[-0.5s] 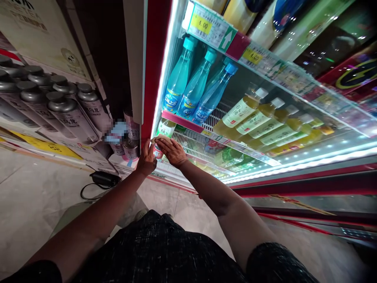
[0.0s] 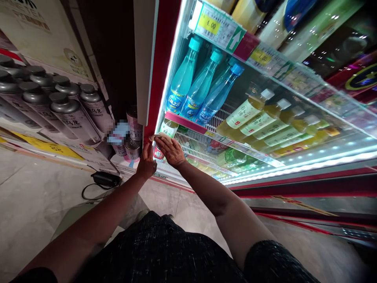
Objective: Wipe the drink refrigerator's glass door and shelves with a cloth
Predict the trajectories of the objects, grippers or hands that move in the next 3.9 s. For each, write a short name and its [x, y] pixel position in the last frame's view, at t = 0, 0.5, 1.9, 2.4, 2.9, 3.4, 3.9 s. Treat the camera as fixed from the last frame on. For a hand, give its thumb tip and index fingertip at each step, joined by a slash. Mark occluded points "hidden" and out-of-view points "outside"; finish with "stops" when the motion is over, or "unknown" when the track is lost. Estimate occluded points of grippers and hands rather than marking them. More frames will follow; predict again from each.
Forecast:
beige cleaning cloth: [159, 137] [159, 143] [178, 157] [190, 162] [206, 164] [215, 169] [221, 171]
left hand: [154, 161]/[153, 144] [155, 163]/[154, 146] [181, 174]/[177, 158] [190, 178]/[188, 163] [187, 171]/[182, 156] [195, 167]/[180, 153] [196, 166]/[180, 154]
right hand: [163, 150]/[154, 142] [162, 155]/[154, 148] [182, 166]/[175, 161] [193, 169]/[186, 166] [207, 173]/[201, 168] [214, 177]/[207, 172] [214, 177]/[212, 172]

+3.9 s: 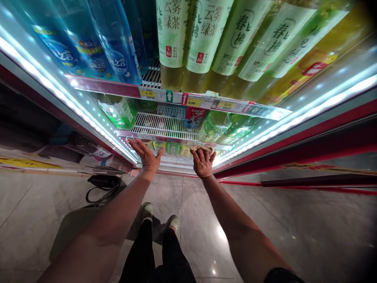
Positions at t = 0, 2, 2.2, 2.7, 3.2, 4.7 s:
beige cleaning cloth: [201, 149] [220, 163] [218, 162] [223, 162] [211, 162] [182, 148]
left hand: [164, 149]/[136, 138] [161, 161]/[153, 157] [161, 160]/[152, 152] unknown
right hand: [194, 158]/[189, 152] [209, 165]/[210, 154] [208, 166]/[219, 156] [210, 165]/[219, 158] [202, 162]/[206, 160] [174, 157]/[171, 150]

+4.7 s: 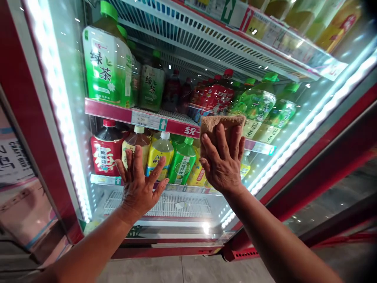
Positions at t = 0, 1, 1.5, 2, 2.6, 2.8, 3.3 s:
beige cleaning cloth: [222, 130] [159, 143] [130, 115] [88, 99] [82, 140] [87, 121] [118, 152]
left hand: [165, 177]/[165, 158] [140, 174]/[125, 149] [125, 167]/[104, 140] [107, 162]/[80, 136] [97, 169]/[69, 147] [89, 166]/[62, 140] [102, 173]/[80, 150]
right hand: [198, 162]/[196, 143] [155, 170]/[144, 151] [126, 154]/[108, 132] [95, 147]/[60, 125] [91, 167]/[64, 152] [97, 163]/[69, 149] [127, 177]/[106, 163]

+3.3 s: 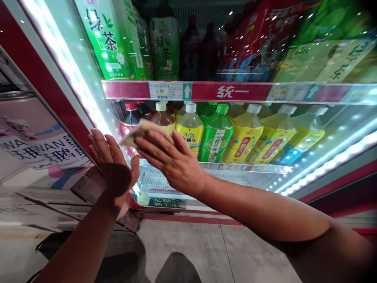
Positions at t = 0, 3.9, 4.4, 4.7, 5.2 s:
beige cleaning cloth: [144, 133] [331, 174] [306, 164] [281, 161] [265, 158]
right hand: [158, 158]/[136, 146] [291, 188]/[317, 174] [269, 186]/[281, 167] [250, 186]/[261, 172] [237, 181]/[246, 168]

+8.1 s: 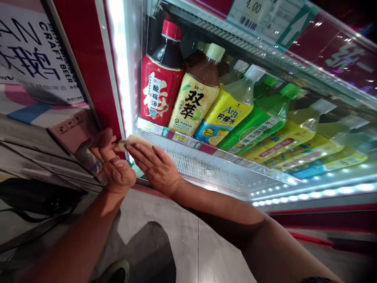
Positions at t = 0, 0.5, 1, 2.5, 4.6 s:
beige cleaning cloth: [134, 144] [136, 157] [158, 152] [223, 165] [280, 201]
left hand: [117, 162]/[112, 133] [127, 164]/[124, 137] [146, 170]/[132, 141] [176, 175]/[178, 160] [175, 182]/[167, 158]
right hand: [142, 163]/[126, 149] [141, 175]/[129, 162] [161, 175]/[147, 164] [216, 182]/[208, 170] [264, 201]/[250, 182]

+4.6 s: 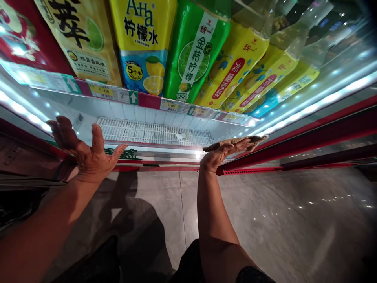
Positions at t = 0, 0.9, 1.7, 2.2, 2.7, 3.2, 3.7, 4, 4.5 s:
beige cleaning cloth: [237, 144] [200, 147] [161, 141] [140, 145] [114, 143] [81, 139] [64, 145] [62, 139] [38, 126]
left hand: [126, 153]/[101, 126] [117, 155]/[78, 129] [118, 156]/[85, 134] [109, 157]/[82, 135] [100, 154]/[74, 136] [91, 155]/[70, 137] [86, 159]/[69, 144] [78, 154]/[66, 144] [73, 144]/[33, 128]
right hand: [222, 148]/[213, 135] [185, 150]/[206, 143] [159, 157]/[148, 150] [149, 158]/[129, 153] [130, 157]/[103, 152] [96, 160]/[72, 151] [83, 162]/[64, 156] [74, 160]/[55, 157] [57, 149]/[19, 140]

